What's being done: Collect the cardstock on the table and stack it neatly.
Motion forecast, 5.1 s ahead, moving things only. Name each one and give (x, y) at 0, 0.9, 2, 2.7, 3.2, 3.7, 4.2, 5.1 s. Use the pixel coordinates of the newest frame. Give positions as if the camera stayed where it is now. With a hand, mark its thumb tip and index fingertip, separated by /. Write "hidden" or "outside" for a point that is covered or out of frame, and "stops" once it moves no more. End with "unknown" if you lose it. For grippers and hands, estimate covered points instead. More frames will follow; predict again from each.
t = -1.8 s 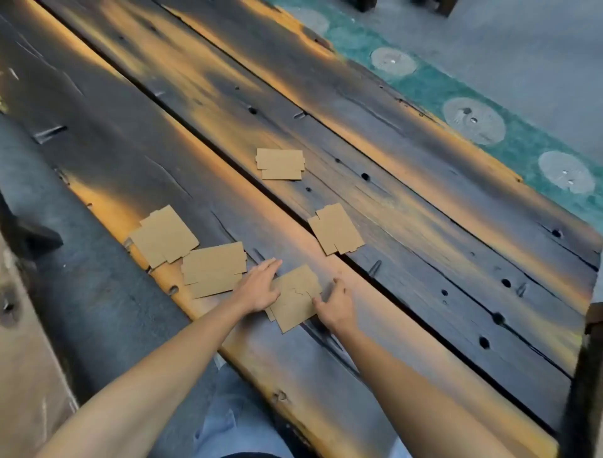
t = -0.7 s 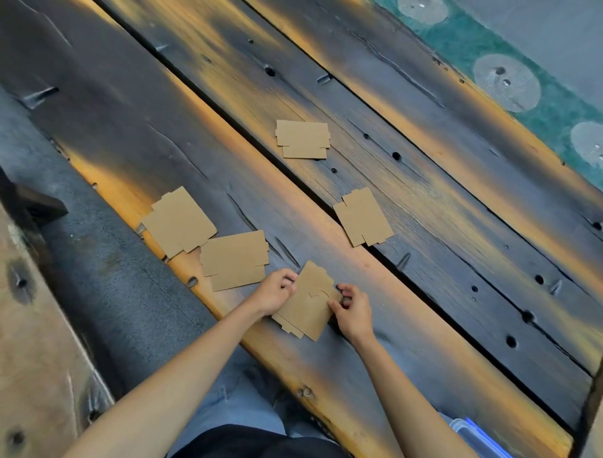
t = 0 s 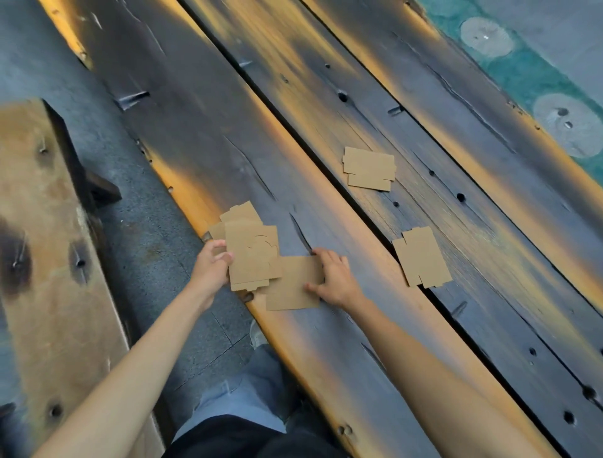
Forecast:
brown cardstock piece: (253, 256) (262, 239) (290, 214) (186, 228) hidden hidden hidden hidden
brown cardstock piece: (294, 282) (329, 277) (317, 228) (224, 246) (229, 251) (275, 252) hidden hidden
brown cardstock piece: (237, 219) (237, 219) (237, 219) (258, 233) (271, 237) (297, 217) (323, 244) (366, 264)
left hand: (229, 256)/(229, 245) (238, 241)/(250, 231) (297, 238)/(301, 238) (200, 247)/(203, 238) (207, 249)/(214, 237) (260, 249)/(266, 241) (307, 255)/(318, 242) (357, 250)/(364, 248)
right hand: (305, 285)/(313, 251) (354, 283)/(349, 276) (306, 269)/(298, 249) (259, 242)/(281, 219) (272, 256)/(290, 237) (318, 242)/(306, 212) (314, 273)/(308, 242) (416, 261)/(416, 248)

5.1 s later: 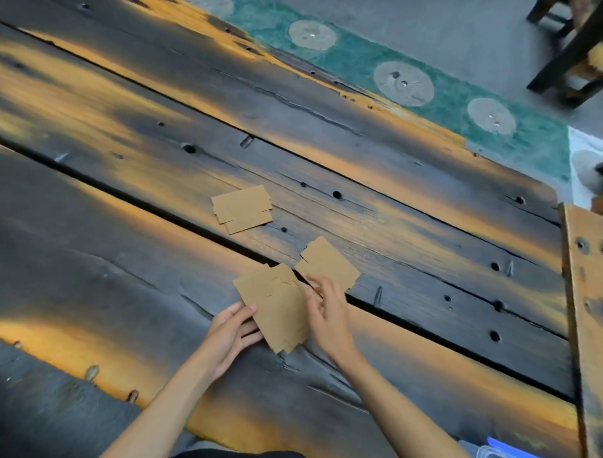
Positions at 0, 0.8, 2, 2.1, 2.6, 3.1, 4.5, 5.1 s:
brown cardstock piece: (277, 308) (256, 282) hidden hidden hidden hidden hidden hidden
brown cardstock piece: (328, 265) (317, 264) (268, 251) (266, 249) (226, 252) (222, 249) hidden hidden
brown cardstock piece: (242, 209) (242, 209) (242, 209) (242, 209) (239, 206) (247, 208) (290, 281) (375, 349)
left hand: (255, 306)/(264, 298) (238, 286)/(244, 280) (255, 268)/(260, 259) (252, 269)/(258, 259) (204, 260)/(211, 255) (201, 255)/(209, 251) (274, 300)/(276, 279) (347, 364)/(345, 345)
right hand: (309, 292)/(306, 277) (315, 274)/(339, 250) (258, 288)/(252, 253) (256, 287)/(249, 254) (245, 206)/(249, 178) (252, 228)/(254, 186) (265, 325)/(270, 281) (384, 381)/(409, 355)

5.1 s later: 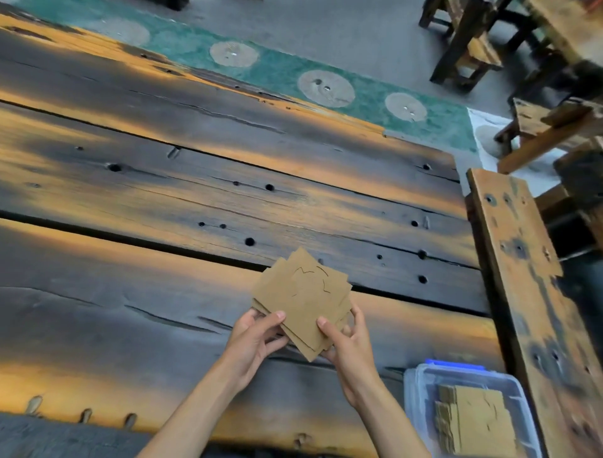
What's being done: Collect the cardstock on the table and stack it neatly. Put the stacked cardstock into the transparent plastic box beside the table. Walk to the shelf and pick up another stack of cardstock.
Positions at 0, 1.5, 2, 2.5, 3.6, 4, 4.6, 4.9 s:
brown cardstock piece: (307, 300) (476, 411) (466, 413) (472, 421) (461, 428) (461, 428) (461, 428) hidden
left hand: (282, 316)/(283, 305) (474, 428)/(459, 406) (471, 431)/(451, 416) (487, 420)/(454, 386) (460, 392)/(444, 365) (416, 390)/(398, 350) outside outside
right hand: (318, 323)/(337, 298) (520, 430)/(513, 393) (515, 433)/(514, 406) (504, 424)/(513, 397) (495, 385)/(490, 364) (462, 382)/(453, 336) outside/(374, 441) outside

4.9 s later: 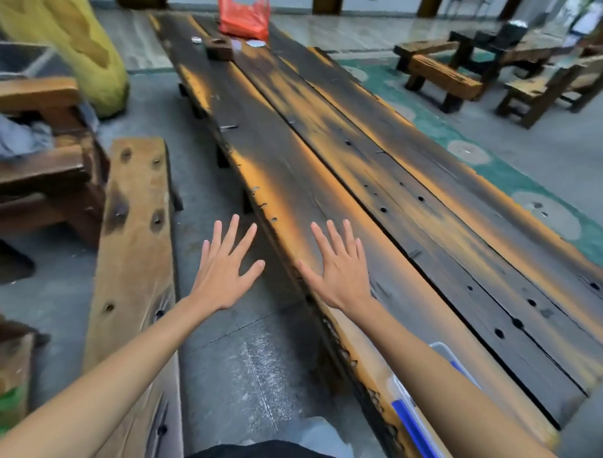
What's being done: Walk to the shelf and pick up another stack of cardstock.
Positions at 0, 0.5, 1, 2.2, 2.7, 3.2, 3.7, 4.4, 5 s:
left hand: (260, 261)/(251, 225) (163, 249)/(140, 212) (43, 233)/outside unknown
right hand: (300, 258)/(316, 223) (208, 228)/(216, 185) (91, 201)/(84, 156) unknown

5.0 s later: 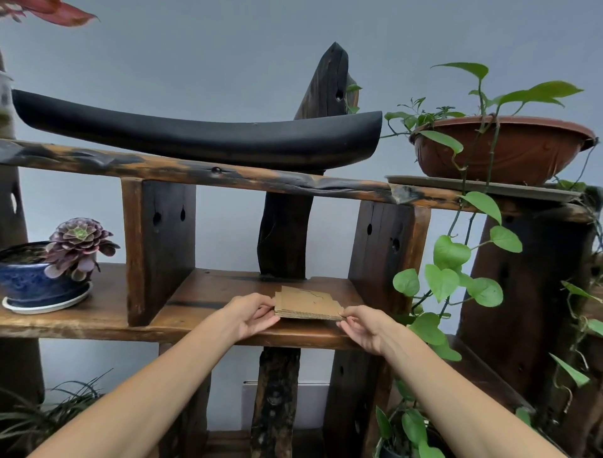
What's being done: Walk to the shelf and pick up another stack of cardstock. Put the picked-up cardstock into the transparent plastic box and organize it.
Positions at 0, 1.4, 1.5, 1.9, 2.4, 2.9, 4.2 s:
stack of brown cardstock: (307, 304) outside outside outside hidden hidden hidden
left hand: (276, 308)/(276, 306) outside outside outside unknown
right hand: (337, 318)/(339, 315) outside outside unknown

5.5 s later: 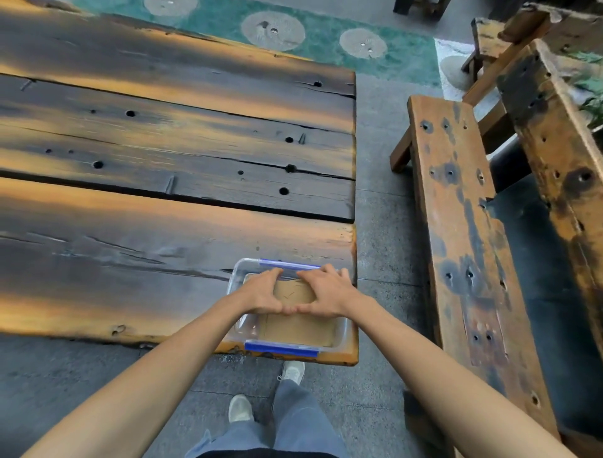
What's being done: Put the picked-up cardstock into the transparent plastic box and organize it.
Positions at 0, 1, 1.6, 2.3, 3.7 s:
stack of brown cardstock: (296, 314) (298, 320) (298, 324) (301, 324) (306, 325)
left hand: (296, 311)/(279, 270) (303, 312)/(295, 292) (296, 318)/(294, 289) (298, 313)/(291, 302) (301, 310)/(273, 304)
right hand: (292, 306)/(300, 273) (298, 321)/(307, 302) (311, 341)/(304, 294) (301, 326)/(304, 298) (297, 328)/(308, 302)

